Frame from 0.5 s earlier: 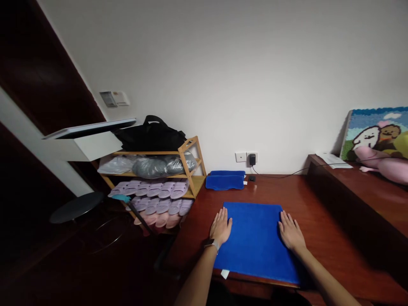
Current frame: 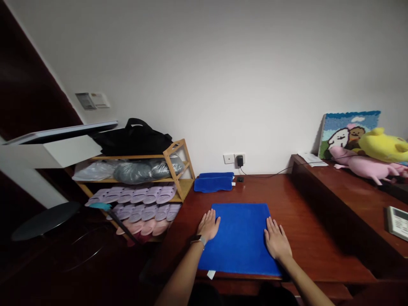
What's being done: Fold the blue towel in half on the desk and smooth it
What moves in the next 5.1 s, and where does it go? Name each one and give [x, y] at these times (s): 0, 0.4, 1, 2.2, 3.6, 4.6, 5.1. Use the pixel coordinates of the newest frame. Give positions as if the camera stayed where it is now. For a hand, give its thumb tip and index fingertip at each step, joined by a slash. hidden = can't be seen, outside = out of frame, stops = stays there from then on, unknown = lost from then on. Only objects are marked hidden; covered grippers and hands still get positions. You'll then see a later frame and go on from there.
left hand: [219, 216]/[215, 208] [266, 237]/[261, 222] [218, 237]/[213, 224] [266, 248]/[261, 231] [272, 257]/[267, 238] [220, 243]/[218, 231] [245, 237]/[241, 223]
right hand: [265, 229]/[267, 218] [266, 232]/[267, 219] [265, 231]/[268, 220] [268, 247]/[271, 233] [270, 258]/[269, 242] [269, 244]/[271, 230] [269, 244]/[271, 229]

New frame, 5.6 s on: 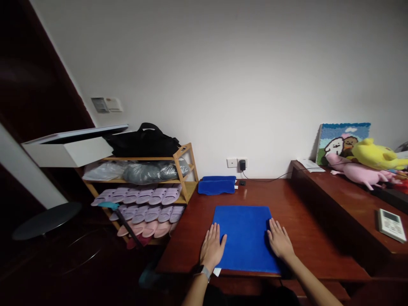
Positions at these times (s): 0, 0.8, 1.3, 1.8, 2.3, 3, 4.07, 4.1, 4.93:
blue towel: [244, 237] [244, 237] [244, 237] [244, 237] [244, 237] [244, 237] [252, 228] [256, 227] [271, 202]
left hand: [226, 236]/[219, 224] [265, 231]/[260, 219] [228, 225]/[220, 216] [226, 226]/[218, 216] [269, 215]/[267, 207] [190, 225]/[187, 218] [189, 224]/[186, 217] [189, 224]/[186, 217] [187, 226]/[187, 218]

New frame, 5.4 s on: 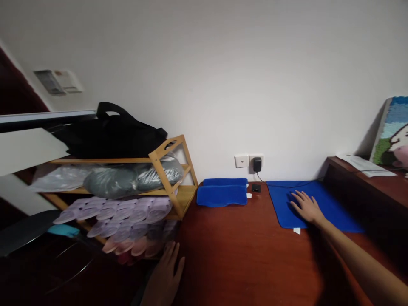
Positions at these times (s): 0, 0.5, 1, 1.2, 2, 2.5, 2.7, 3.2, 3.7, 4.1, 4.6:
blue towel: [222, 195] [218, 204] [229, 293] outside hidden hidden hidden hidden hidden hidden hidden
left hand: [180, 260]/[179, 243] [180, 260]/[178, 244] [172, 264]/[180, 250] outside/[212, 286] unknown
right hand: [290, 202]/[289, 194] [222, 238]/[224, 224] outside outside unknown

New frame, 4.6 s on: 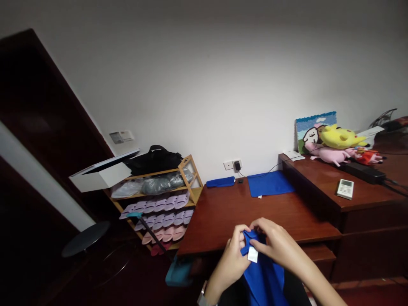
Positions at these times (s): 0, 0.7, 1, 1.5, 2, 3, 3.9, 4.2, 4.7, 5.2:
blue towel: [264, 274] [256, 251] [247, 246] [249, 249] [245, 195] [245, 224] stops
left hand: [256, 252]/[252, 232] [195, 232]/[201, 220] [159, 235]/[160, 240] [177, 229]/[180, 228] [176, 212]/[178, 210] [186, 242]/[191, 238] [209, 213]/[207, 207] stops
right hand: [257, 240]/[252, 233] [296, 199]/[300, 203] [345, 195]/[353, 201] [320, 195]/[325, 196] unknown

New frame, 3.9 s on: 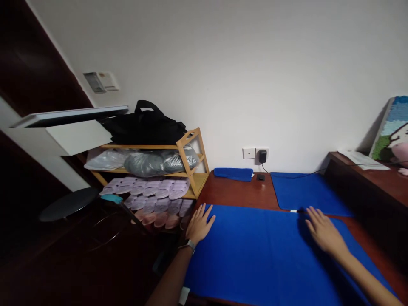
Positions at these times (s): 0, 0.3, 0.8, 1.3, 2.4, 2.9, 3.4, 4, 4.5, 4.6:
right hand: [306, 221]/[306, 209] [245, 217]/[247, 205] [316, 223]/[318, 213] [329, 225]/[331, 215] [334, 231]/[336, 220] [337, 232]/[338, 222] [225, 221]/[229, 209] [329, 229]/[331, 219] [327, 233]/[325, 215] [312, 230]/[311, 212]

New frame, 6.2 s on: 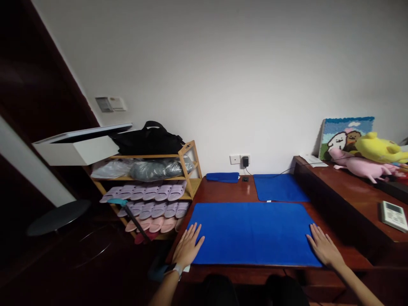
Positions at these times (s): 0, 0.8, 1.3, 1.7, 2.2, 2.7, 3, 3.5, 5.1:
left hand: [203, 237]/[202, 224] [203, 237]/[201, 224] [201, 236]/[200, 224] [204, 213]/[203, 208] [208, 212]/[205, 204] [208, 212]/[204, 203] [206, 213]/[204, 205] [213, 206]/[212, 201] [284, 258]/[281, 247]
right hand: [309, 240]/[309, 230] [250, 225]/[254, 215] [300, 225]/[304, 215] [301, 230]/[302, 221] [244, 213]/[244, 203] [298, 211]/[299, 204] [302, 210]/[301, 203] [303, 208]/[301, 202] [279, 192]/[278, 191]

